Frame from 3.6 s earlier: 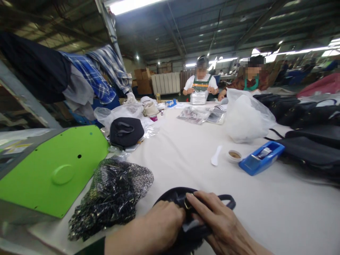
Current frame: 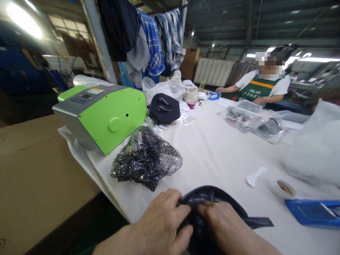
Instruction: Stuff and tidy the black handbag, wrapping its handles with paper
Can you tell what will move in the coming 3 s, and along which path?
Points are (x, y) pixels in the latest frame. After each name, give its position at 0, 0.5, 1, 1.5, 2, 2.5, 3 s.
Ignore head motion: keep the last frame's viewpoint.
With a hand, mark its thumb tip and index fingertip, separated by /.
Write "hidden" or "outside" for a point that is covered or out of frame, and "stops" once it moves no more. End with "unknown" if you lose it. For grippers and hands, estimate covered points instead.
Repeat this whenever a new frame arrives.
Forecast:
black handbag: (208, 221) (215, 228) (215, 227) (227, 230) (228, 229) (221, 228) (219, 227)
left hand: (187, 228)/(191, 216) (194, 247)/(190, 209) (192, 236)/(190, 213) (208, 219)/(213, 224) (202, 198)/(201, 216) (190, 202)/(200, 206) (182, 208)/(190, 215)
right hand: (210, 220)/(197, 221) (230, 204)/(224, 206) (247, 243)/(227, 225) (235, 211)/(231, 209) (253, 200)/(241, 194) (275, 207)/(263, 199) (258, 223)/(251, 214)

